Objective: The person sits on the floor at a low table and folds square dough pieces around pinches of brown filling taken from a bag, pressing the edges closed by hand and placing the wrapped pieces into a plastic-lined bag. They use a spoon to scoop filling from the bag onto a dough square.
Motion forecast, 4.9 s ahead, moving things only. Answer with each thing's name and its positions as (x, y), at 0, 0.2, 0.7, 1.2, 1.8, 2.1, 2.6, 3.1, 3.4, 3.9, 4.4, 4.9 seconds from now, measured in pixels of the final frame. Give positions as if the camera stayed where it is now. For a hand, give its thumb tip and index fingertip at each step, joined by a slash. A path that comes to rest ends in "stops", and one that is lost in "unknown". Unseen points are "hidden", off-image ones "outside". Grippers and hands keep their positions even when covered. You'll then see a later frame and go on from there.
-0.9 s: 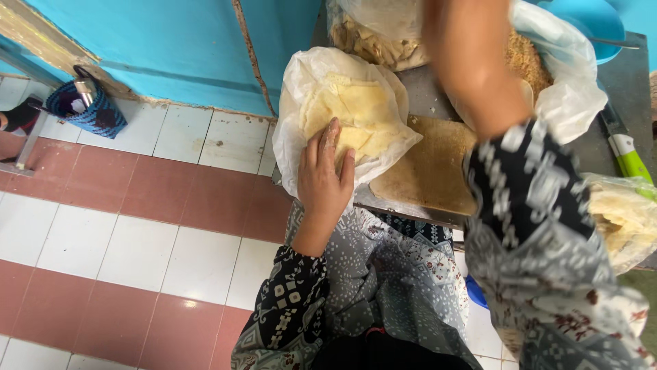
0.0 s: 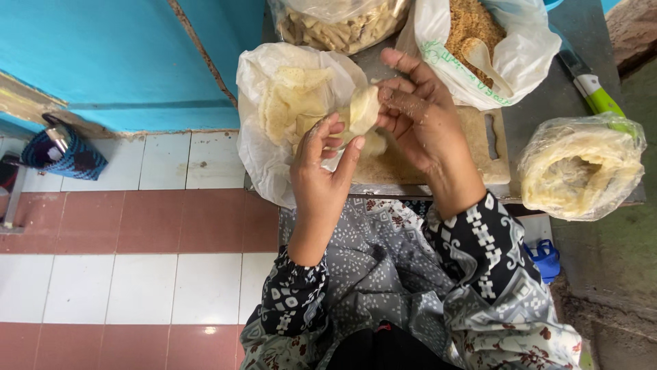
thin pale dough square: (363, 109) (363, 118) (371, 135) (380, 178) (381, 190) (389, 190) (389, 192) (405, 130) (408, 152) (418, 151) stops
left hand: (354, 143)/(337, 121) (360, 138)/(353, 122) (355, 162)/(344, 144) (359, 172)/(362, 164) (362, 187)/(368, 178) (353, 183)/(359, 177) (364, 198)/(364, 189) (396, 162)/(405, 146) (409, 200)/(416, 167) (392, 178)/(395, 160) (395, 150)/(390, 145) (408, 148)/(401, 142)
right hand: (388, 94)/(386, 57) (391, 107)/(388, 71) (384, 142)/(397, 89) (395, 173)/(401, 126) (403, 182)/(410, 144) (420, 176)/(424, 145) (419, 177)/(420, 144) (522, 194)/(525, 180) (589, 241)/(597, 229) (575, 207)/(573, 193) (574, 194)/(558, 184) (517, 178)/(497, 166)

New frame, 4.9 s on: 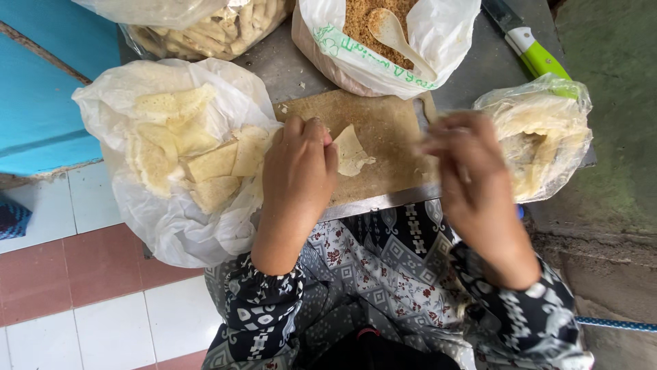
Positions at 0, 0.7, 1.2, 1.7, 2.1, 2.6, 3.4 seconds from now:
white plastic spoon: (397, 40) (397, 40) (397, 40) (397, 40) (414, 12) (411, 22) (398, 72)
left hand: (332, 146)/(323, 141) (326, 149)/(312, 143) (323, 151)/(310, 150) (326, 148)/(316, 148) (321, 153)/(314, 137) (321, 150)/(309, 134) (317, 151)/(312, 140)
right hand: (453, 161)/(428, 153) (365, 160)/(338, 130) (370, 155)/(335, 123) (435, 57)/outside (444, 33)/outside (454, 19)/outside (472, 64)/(496, 24)

